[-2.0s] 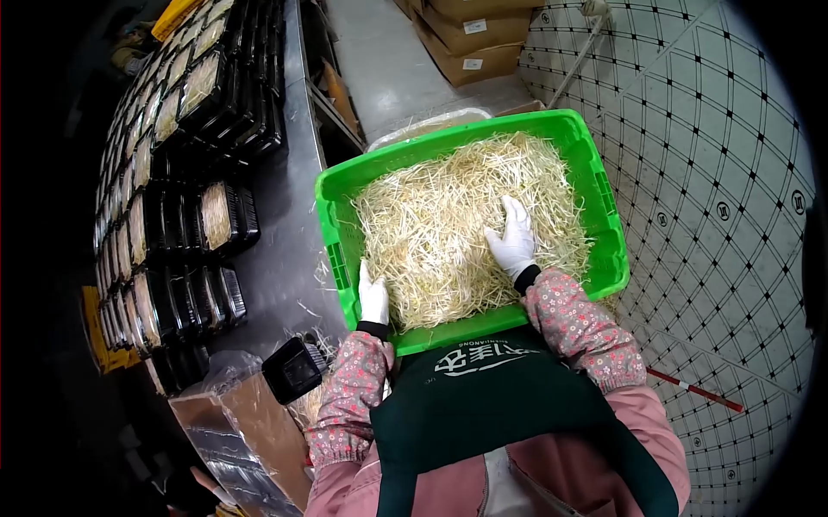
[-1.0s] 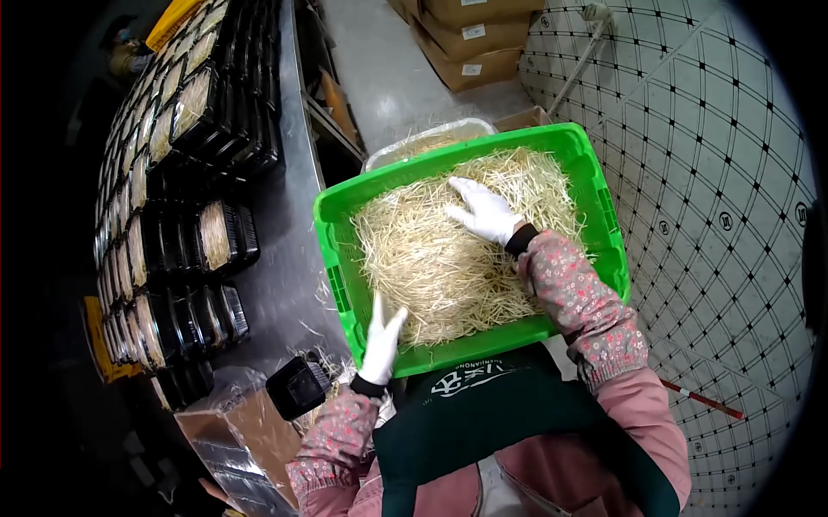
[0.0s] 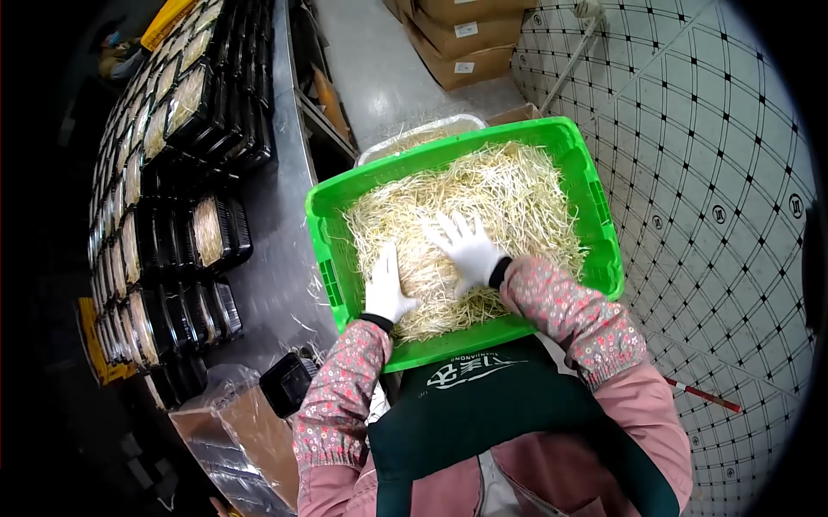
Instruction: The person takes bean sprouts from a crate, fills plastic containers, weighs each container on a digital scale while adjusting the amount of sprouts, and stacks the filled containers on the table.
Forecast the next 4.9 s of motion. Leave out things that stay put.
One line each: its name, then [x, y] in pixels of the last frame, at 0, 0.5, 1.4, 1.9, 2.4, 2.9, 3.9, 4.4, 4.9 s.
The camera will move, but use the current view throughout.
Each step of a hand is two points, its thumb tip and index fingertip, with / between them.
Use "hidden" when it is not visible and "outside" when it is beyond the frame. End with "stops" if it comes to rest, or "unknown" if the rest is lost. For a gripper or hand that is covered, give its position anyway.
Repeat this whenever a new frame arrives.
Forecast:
bunch of bean sprouts: [422, 268] [429, 262] [441, 261] [429, 237] [418, 302] [431, 229] [418, 293] [414, 235] [420, 247]
left hand: [419, 299]/[390, 244] [411, 285]/[400, 276] [432, 280]/[415, 241] [430, 298]/[410, 255] [414, 332]/[391, 280] [397, 322]/[395, 314] [414, 299]/[414, 294] [261, 396]/[247, 407] [286, 399]/[289, 402]
right hand: [460, 294]/[429, 226] [446, 239]/[444, 230] [469, 257]/[450, 241] [454, 235]/[442, 220] [442, 322]/[413, 257] [445, 253]/[439, 200] [434, 301]/[411, 262] [433, 259]/[420, 205] [445, 268]/[429, 225]

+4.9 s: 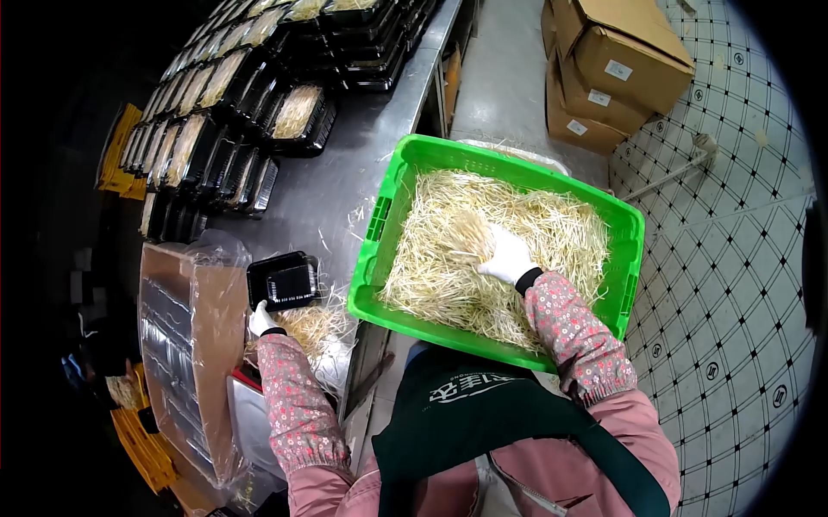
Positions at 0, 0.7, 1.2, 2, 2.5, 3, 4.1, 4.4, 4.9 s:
black plastic tray: [282, 280] [226, 364] [244, 424] [238, 429] [236, 435] [236, 435] [232, 435] [229, 439] [227, 441]
bunch of bean sprouts: [470, 239] [283, 347] [243, 431] [239, 423] [235, 436] [235, 436] [235, 427] [234, 431] [232, 435]
left hand: [261, 297]/[261, 301] [237, 377]/[202, 367] [243, 440]/[220, 438] [245, 432]/[226, 425] [225, 481]/[215, 473] [239, 473]/[220, 470] [255, 432]/[224, 425] [238, 438]/[221, 430] [239, 440]/[217, 438]
right hand: [480, 268]/[488, 226] [279, 342]/[260, 329] [251, 432]/[237, 428] [236, 402]/[239, 397] [264, 322]/[266, 315] [217, 359]/[207, 347] [274, 402]/[276, 389] [244, 407]/[226, 390] [222, 373]/[224, 367]

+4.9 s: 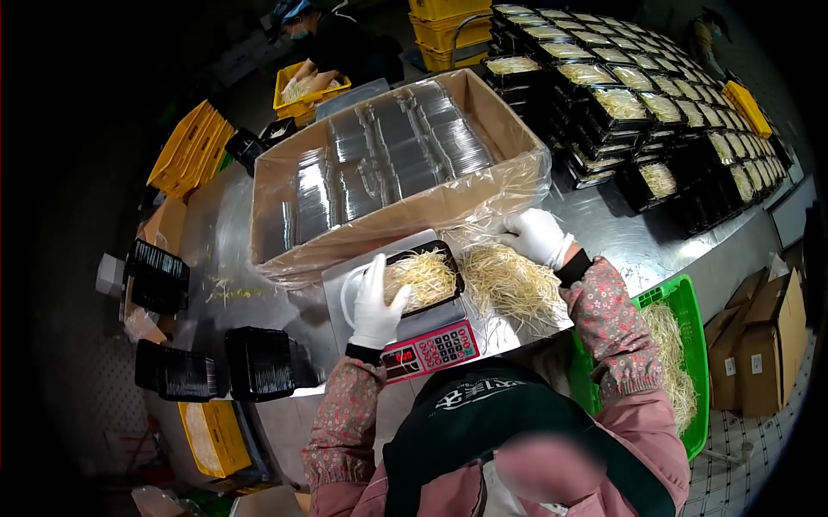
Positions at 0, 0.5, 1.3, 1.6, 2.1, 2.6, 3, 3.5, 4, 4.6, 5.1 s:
black plastic tray: [417, 279] [411, 271] [412, 279] [412, 279] [411, 285] [413, 280] [411, 283] [406, 277] [404, 278] [467, 275] [674, 169]
bunch of bean sprouts: [419, 279] [416, 280] [411, 280] [411, 280] [413, 286] [413, 282] [411, 286] [406, 279] [404, 282] [468, 275] [676, 166]
clear plastic lid: hidden hidden [437, 120] [367, 225] [409, 280] [412, 279] [411, 282] [406, 276] [404, 277] [469, 274] [676, 166]
left hand: [405, 288]/[380, 257] [431, 283]/[425, 260] [394, 275]/[371, 252] [291, 262]/[313, 242] [371, 285]/[361, 273] [371, 275]/[372, 270] [381, 314]/[380, 310] [376, 313]/[374, 312] [407, 301]/[425, 307] [400, 287]/[399, 285] [533, 284]/[531, 259]
right hand: [502, 240]/[507, 238] [404, 278]/[416, 248] [425, 157]/[423, 156] [417, 222]/[407, 217] [438, 253]/[441, 244] [429, 243]/[431, 246] [452, 284]/[462, 277] [478, 275]/[476, 266] [366, 284]/[365, 248] [494, 261]/[490, 259] [682, 184]/[678, 184]

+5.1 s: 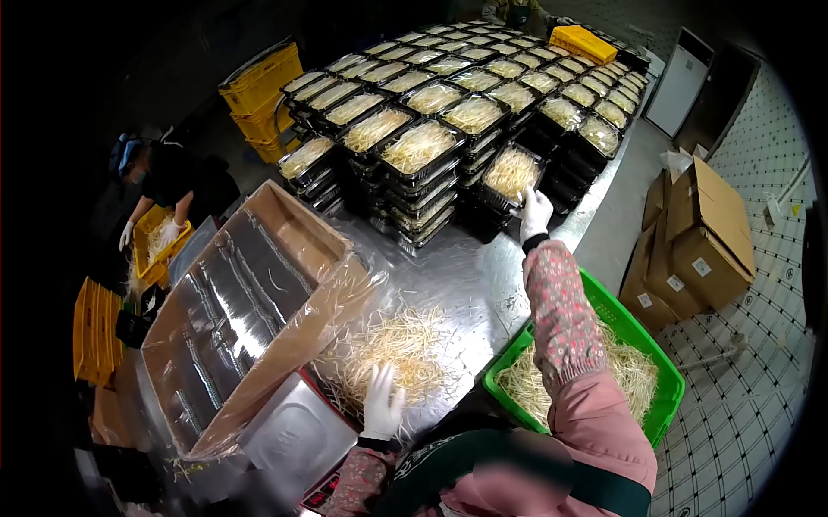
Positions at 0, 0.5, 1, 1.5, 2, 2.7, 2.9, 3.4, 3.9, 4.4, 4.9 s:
black plastic tray: outside outside outside [189, 503] [404, 329] stops
bunch of bean sprouts: hidden hidden hidden hidden hidden hidden hidden hidden [571, 358] [548, 355] [531, 354]
left hand: [398, 391]/[385, 368] [286, 452]/[274, 444] outside [208, 509]/[211, 514] [399, 357]/[405, 353] [582, 394]/[583, 384] [566, 385]/[565, 378] [566, 368]/[545, 365] [573, 375]/[575, 357] [552, 369]/[549, 358] [532, 369]/[533, 357]
right hand: [526, 188]/[522, 189] [515, 204]/[512, 210] [459, 348]/[457, 327] [438, 403]/[434, 382] [477, 460]/[476, 444] [610, 396]/[618, 374] [633, 410]/[633, 393] [608, 396]/[626, 373] [656, 404]/[665, 384] [575, 385]/[593, 371] [598, 396]/[608, 384]

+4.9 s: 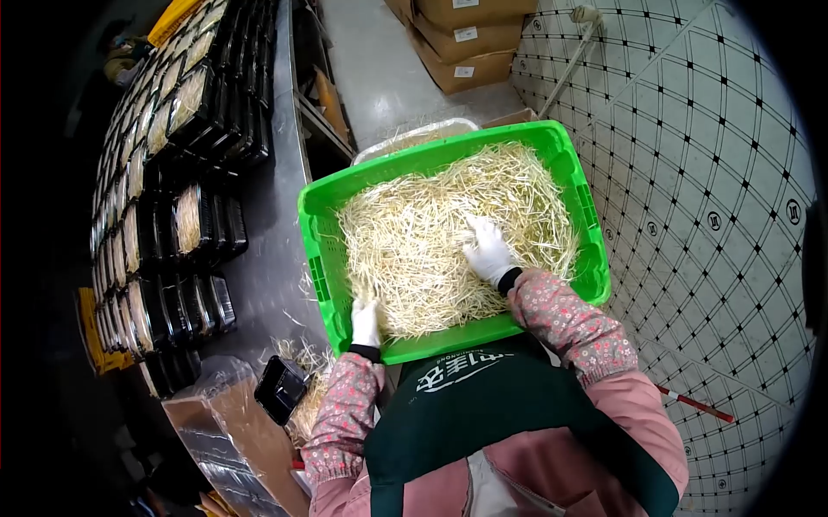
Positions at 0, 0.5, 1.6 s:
bunch of bean sprouts: [366, 287] [393, 240] [420, 313]
left hand: [380, 297]/[374, 283] [364, 247]/[358, 246] [424, 338]/[405, 294]
right hand: [461, 249]/[458, 228] [436, 201]/[450, 183] [450, 325]/[426, 289]

